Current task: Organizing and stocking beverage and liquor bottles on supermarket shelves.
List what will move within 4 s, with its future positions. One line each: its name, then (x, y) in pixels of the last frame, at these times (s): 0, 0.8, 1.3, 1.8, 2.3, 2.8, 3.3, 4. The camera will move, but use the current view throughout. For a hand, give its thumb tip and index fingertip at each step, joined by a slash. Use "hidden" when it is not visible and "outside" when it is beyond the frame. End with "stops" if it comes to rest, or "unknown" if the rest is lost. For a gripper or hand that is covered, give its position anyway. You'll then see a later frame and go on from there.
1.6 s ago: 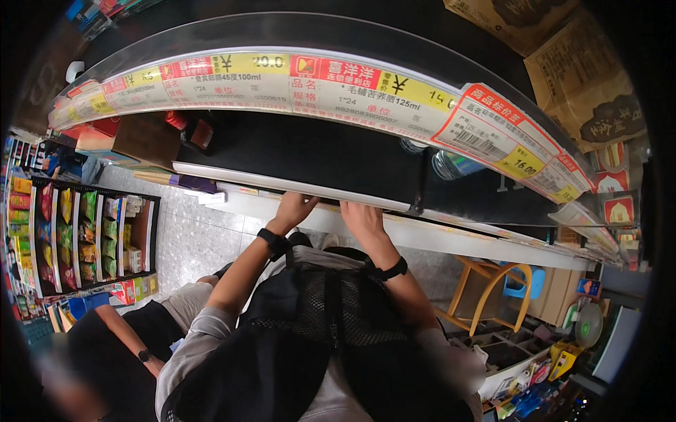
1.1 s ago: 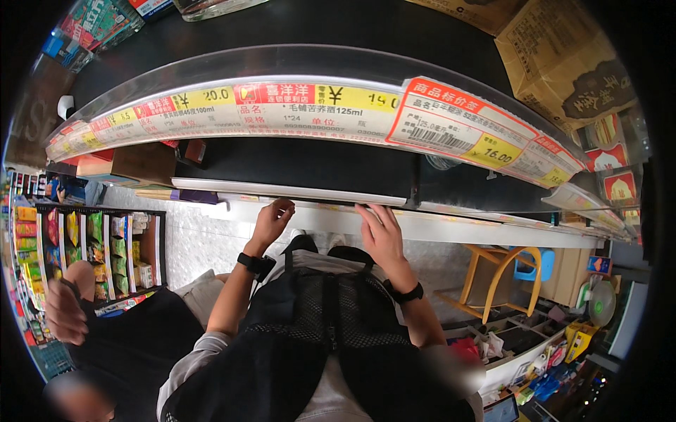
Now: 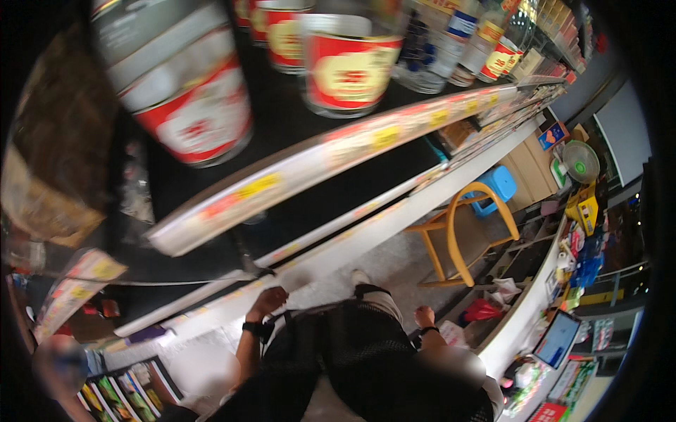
clear liquor bottle with gold cap: hidden (294, 194) (260, 213) (306, 197) (339, 178) (325, 170) (321, 165) (323, 163)
left hand: (286, 295)/(287, 298) (255, 188)/(223, 191) (216, 206)/(197, 207) (271, 193)/(242, 196) (303, 180)/(258, 167) (290, 171)/(262, 176) (296, 189)/(278, 193) (358, 228)/(353, 236)
right hand: (416, 306)/(416, 307) (425, 219)/(423, 221) (415, 225)/(413, 227) (412, 232)/(410, 234) (424, 232)/(421, 233) (430, 224)/(427, 225) (435, 226)/(433, 227) (443, 224)/(441, 225)

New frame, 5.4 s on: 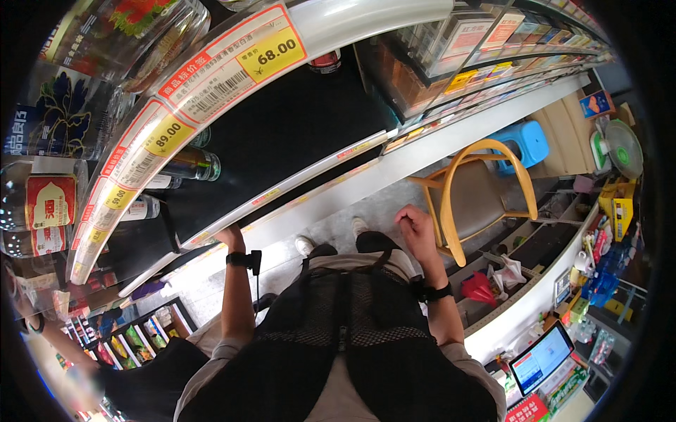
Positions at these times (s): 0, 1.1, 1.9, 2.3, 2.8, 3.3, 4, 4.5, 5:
clear liquor bottle with gold cap: (190, 165) (190, 165) hidden hidden (216, 268) (245, 249) (254, 225) hidden hidden
left hand: (224, 209)/(217, 208) (144, 221)/(128, 216) (170, 199)/(166, 194) (189, 245)/(170, 242) (262, 279)/(217, 265) (266, 254)/(244, 234) (262, 224)/(249, 223) (264, 217)/(261, 216) (254, 251)/(253, 242)
right hand: (403, 221)/(399, 220) (377, 218)/(371, 220) (263, 193)/(260, 194) (219, 165)/(220, 140) (251, 252)/(233, 228) (271, 239)/(245, 227) (272, 214)/(272, 200) (278, 207)/(281, 194) (279, 200)/(289, 196)

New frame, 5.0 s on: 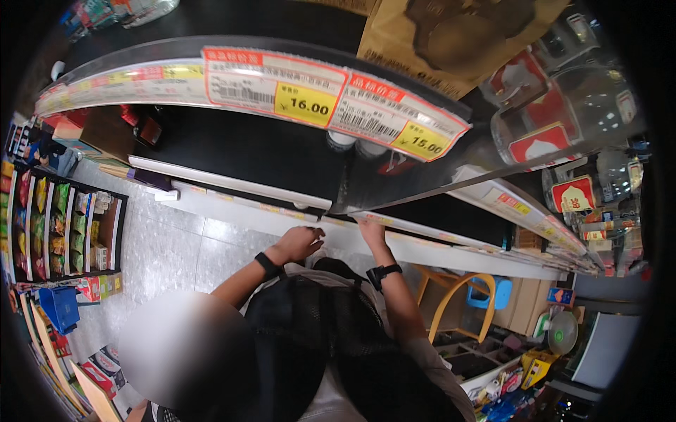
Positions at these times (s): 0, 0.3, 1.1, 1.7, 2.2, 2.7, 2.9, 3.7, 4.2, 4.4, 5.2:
small dark liquor bottle with red cap: (145, 129) (145, 129) (145, 129) (147, 134) (125, 188) (204, 204) (207, 193) (225, 168) hidden hidden hidden
clear bottle with patterned white label: hidden hidden (258, 93) (258, 93) (258, 93) (258, 93) (258, 93) (258, 93) (258, 93) (258, 93) (211, 172)
left hand: (321, 244)/(322, 235) (300, 239)/(298, 231) (212, 209)/(215, 203) (170, 141)/(154, 131) (153, 193)/(143, 172) (209, 209)/(214, 193) (215, 202)/(216, 184) (186, 225)/(189, 221) (185, 225)/(187, 221) (186, 219)/(188, 214) (174, 227)/(174, 213)
right hand: (353, 217)/(358, 219) (349, 213)/(355, 210) (295, 245)/(307, 233) (188, 171)/(187, 162) (181, 202)/(181, 188) (212, 217)/(219, 194) (214, 202)/(220, 187) (234, 164)/(237, 168) (200, 212)/(208, 205) (246, 138)/(252, 125) (249, 202)/(258, 209)

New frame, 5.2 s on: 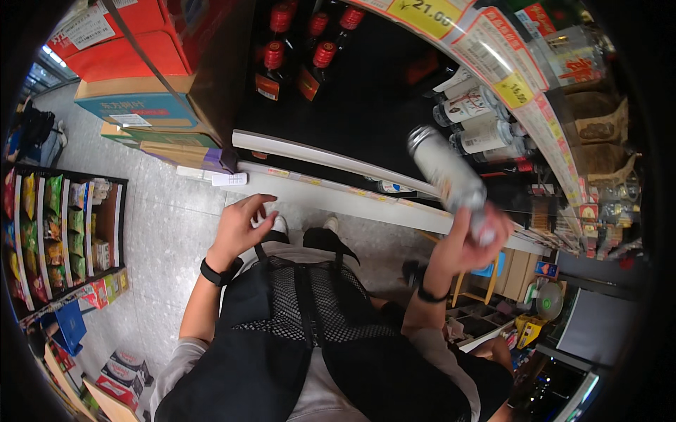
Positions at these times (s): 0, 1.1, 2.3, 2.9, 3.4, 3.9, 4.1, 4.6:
clear bottle with patterned white label: (449, 177) (335, 175) hidden hidden hidden (367, 177) stops
dark liquor bottle with red cap and orange label: (423, 69) hidden hidden hidden hidden (378, 61) (376, 68) (388, 250)
left hand: (275, 217)/(273, 200) (336, 181)/(331, 165) (338, 205)/(338, 206) (393, 114)/(392, 103) (383, 58)/(386, 42) (391, 52)/(379, 25) (383, 67)/(363, 42) (336, 237)/(344, 217)
right hand: (460, 202)/(483, 210) (356, 165)/(362, 161) (455, 133)/(462, 128) (439, 103)/(445, 99) (430, 220)/(437, 210) (433, 236)/(434, 227) (429, 231)/(430, 223) (385, 253)/(387, 215)

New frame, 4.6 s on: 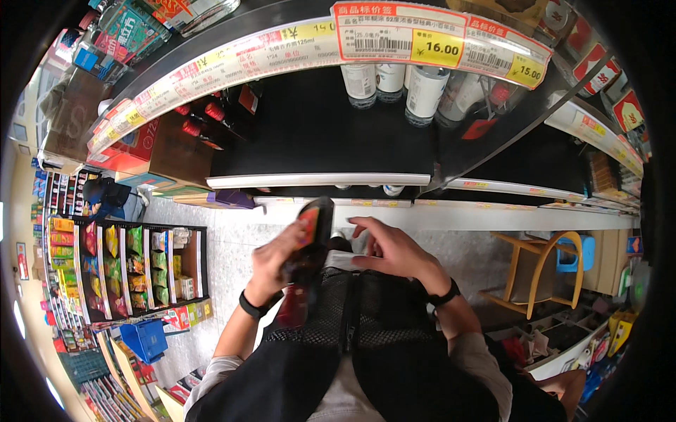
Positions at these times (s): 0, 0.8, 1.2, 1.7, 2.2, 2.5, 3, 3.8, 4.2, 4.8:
clear bottle with patterned white label: (343, 187) hidden hidden hidden hidden hidden hidden (307, 113) (311, 94) (332, 79)
dark liquor bottle with red cap and orange label: (306, 253) (304, 199) (320, 197) hidden hidden hidden hidden hidden hidden hidden
clear bottle with white label: (426, 94) (426, 94) (426, 94) (426, 94) (426, 94) (426, 94) (426, 94) (426, 94) (419, 102) (391, 82)
left hand: (296, 248)/(298, 229) (319, 201)/(305, 187) (327, 199)/(318, 189) (329, 184)/(324, 176) (331, 173)/(328, 166) (324, 180)/(323, 172) (335, 181)/(338, 175) (332, 125)/(307, 104) (333, 81)/(321, 67) (332, 64)/(324, 69)
right hand: (355, 261)/(351, 220) (328, 186)/(334, 177) (346, 183)/(347, 173) (346, 182)/(347, 173) (348, 184)/(348, 176) (348, 182)/(349, 175) (345, 189)/(343, 181) (338, 195)/(334, 153) (402, 104)/(431, 70) (380, 94)/(402, 60)

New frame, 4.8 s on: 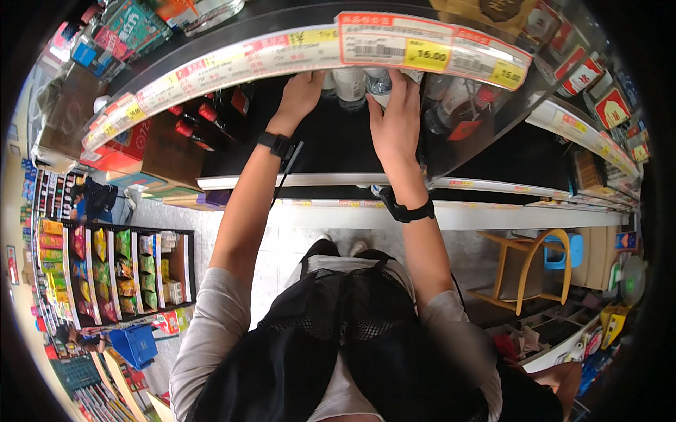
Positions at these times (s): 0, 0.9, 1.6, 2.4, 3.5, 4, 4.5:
clear bottle with patterned white label: (323, 82) (324, 75) (324, 75) (324, 75) (351, 55) (347, 46) (299, 66)
clear bottle with white label: (381, 87) (330, 212) hidden hidden hidden hidden hidden
clear bottle with blue and white label: (380, 192) (380, 192) (379, 194) (406, 203) (411, 89) (394, 98) (394, 98)
left hand: (324, 67)/(315, 72) (330, 216)/(326, 189) (344, 188)/(336, 177) (332, 196)/(333, 193) (375, 76)/(338, 52) (350, 62)/(336, 57) (293, 220)/(300, 215)
right hand: (370, 98)/(393, 65) (337, 221)/(326, 195) (366, 189)/(395, 179) (391, 209)/(435, 190) (414, 92)/(453, 79) (354, 182)/(360, 170) (374, 182)/(386, 172)

